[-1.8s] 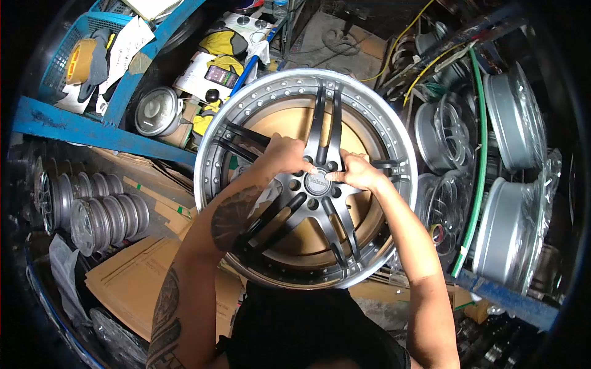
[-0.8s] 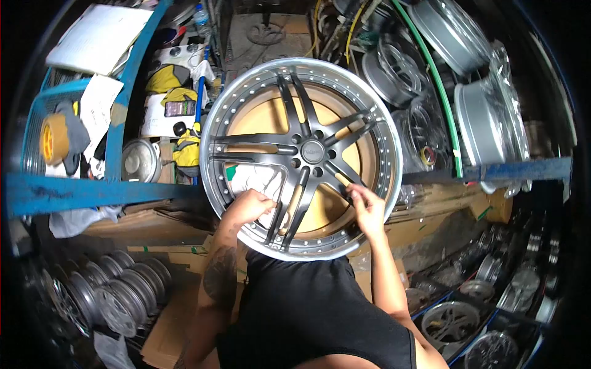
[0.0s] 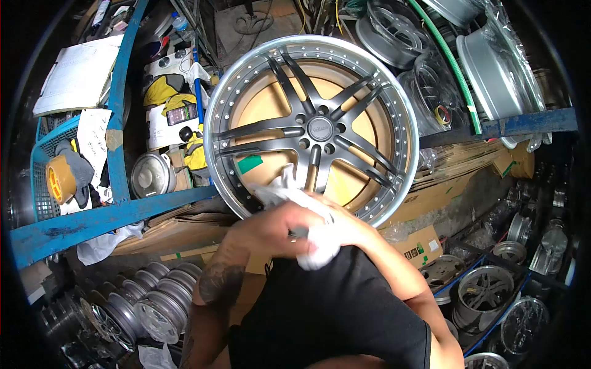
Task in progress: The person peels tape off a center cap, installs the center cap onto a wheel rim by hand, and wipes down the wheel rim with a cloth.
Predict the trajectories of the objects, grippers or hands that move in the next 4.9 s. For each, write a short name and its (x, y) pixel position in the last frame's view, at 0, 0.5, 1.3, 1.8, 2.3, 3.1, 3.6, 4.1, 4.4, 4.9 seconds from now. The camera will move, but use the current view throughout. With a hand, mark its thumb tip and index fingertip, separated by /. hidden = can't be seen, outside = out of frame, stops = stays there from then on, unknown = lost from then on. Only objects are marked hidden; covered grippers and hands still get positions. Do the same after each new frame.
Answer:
white cloth: (303, 217) (358, 147) (318, 141) (294, 136) (292, 136) (298, 130) (295, 132) (286, 131) stops
left hand: (316, 249)/(318, 238) (210, 195)/(216, 191) (220, 181)/(216, 171) (231, 183)/(217, 173) stops
right hand: (308, 241)/(298, 202) (348, 160)/(349, 146) (296, 171)/(284, 149) (272, 165)/(257, 144) (265, 161)/(253, 141) (280, 161)/(255, 140) (277, 159)/(251, 140) (281, 163)/(255, 145) (283, 162)/(261, 145) (281, 156)/(265, 140)

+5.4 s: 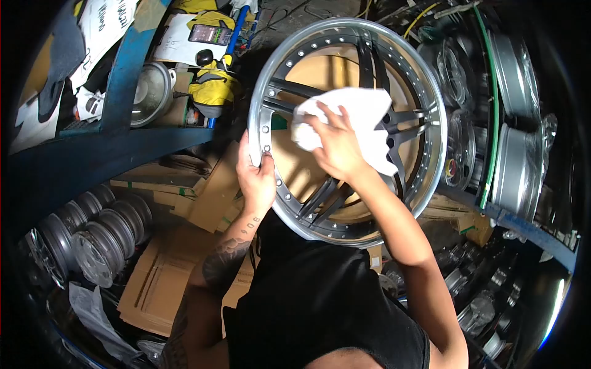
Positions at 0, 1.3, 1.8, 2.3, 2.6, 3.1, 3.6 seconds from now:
white cloth: (349, 125) (349, 188) (366, 132) (336, 105) (373, 137) (367, 121) (366, 72)
left hand: (268, 153)/(251, 128) (266, 144)/(254, 119) (269, 156)/(251, 131) (269, 155)/(249, 132) (265, 155)/(248, 138) (257, 153)/(245, 139) (267, 153)/(255, 134)
right hand: (320, 147)/(305, 120) (324, 233)/(315, 218) (326, 135)/(337, 115) (307, 122)/(305, 103) (355, 152)/(355, 131) (345, 131)/(345, 99) (354, 52)/(357, 39)

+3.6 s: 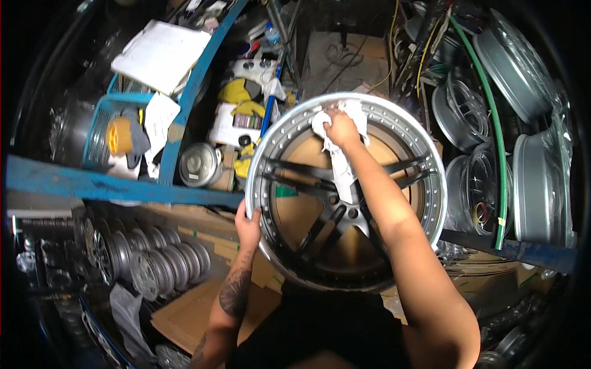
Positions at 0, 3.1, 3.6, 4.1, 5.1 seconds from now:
white cloth: (343, 138) (411, 253) (404, 275) (396, 266) (393, 275)
right hand: (326, 125)/(328, 112) (409, 275)/(417, 260) (414, 285)/(417, 276) (412, 271)/(416, 260) (393, 279)/(394, 268)

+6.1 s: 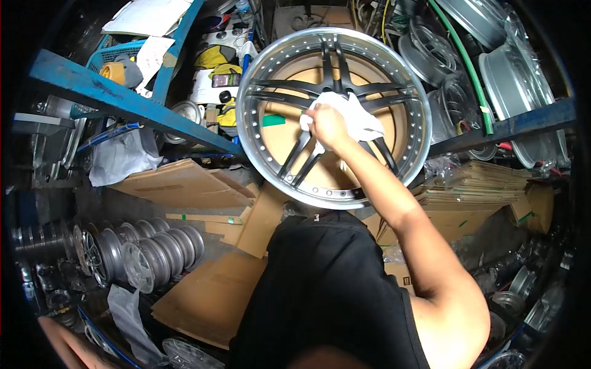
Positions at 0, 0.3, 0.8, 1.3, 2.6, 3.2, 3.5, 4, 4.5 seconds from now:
white cloth: (346, 116) (340, 122) (380, 159) (386, 149) (392, 166) (311, 141) (338, 120) (238, 213) outside
left hand: outside/(202, 362) (203, 368)/(208, 347) (229, 343)/(244, 303) (280, 246)/(295, 218) (218, 206)/(221, 196) (264, 206)/(258, 184) (292, 225)/(287, 199) (248, 211)/(211, 191) (251, 218)/(249, 199)
right hand: (310, 133)/(304, 125) (307, 144)/(298, 136) (379, 142)/(385, 130) (377, 130)/(378, 121) (379, 163)/(382, 153) (298, 171)/(287, 159) (308, 116)/(311, 105) (233, 212)/(215, 181) (199, 56)/(209, 41)

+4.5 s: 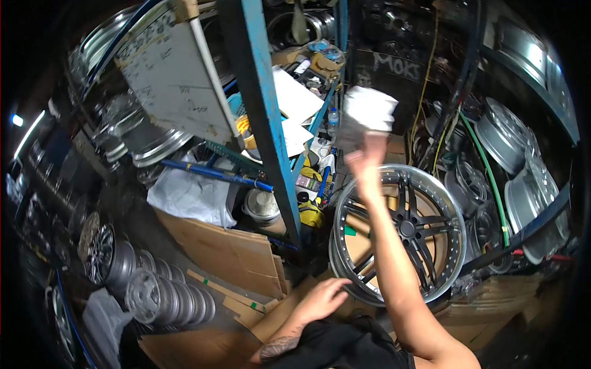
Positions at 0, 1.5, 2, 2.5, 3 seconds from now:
left hand: (346, 295)/(347, 282) (526, 242)/(524, 214) (512, 298)/(514, 294) (402, 349)/(403, 350) (457, 339)/(459, 340)
right hand: (360, 168)/(363, 160) outside (390, 367)/(390, 364) (393, 359)/(392, 357) outside

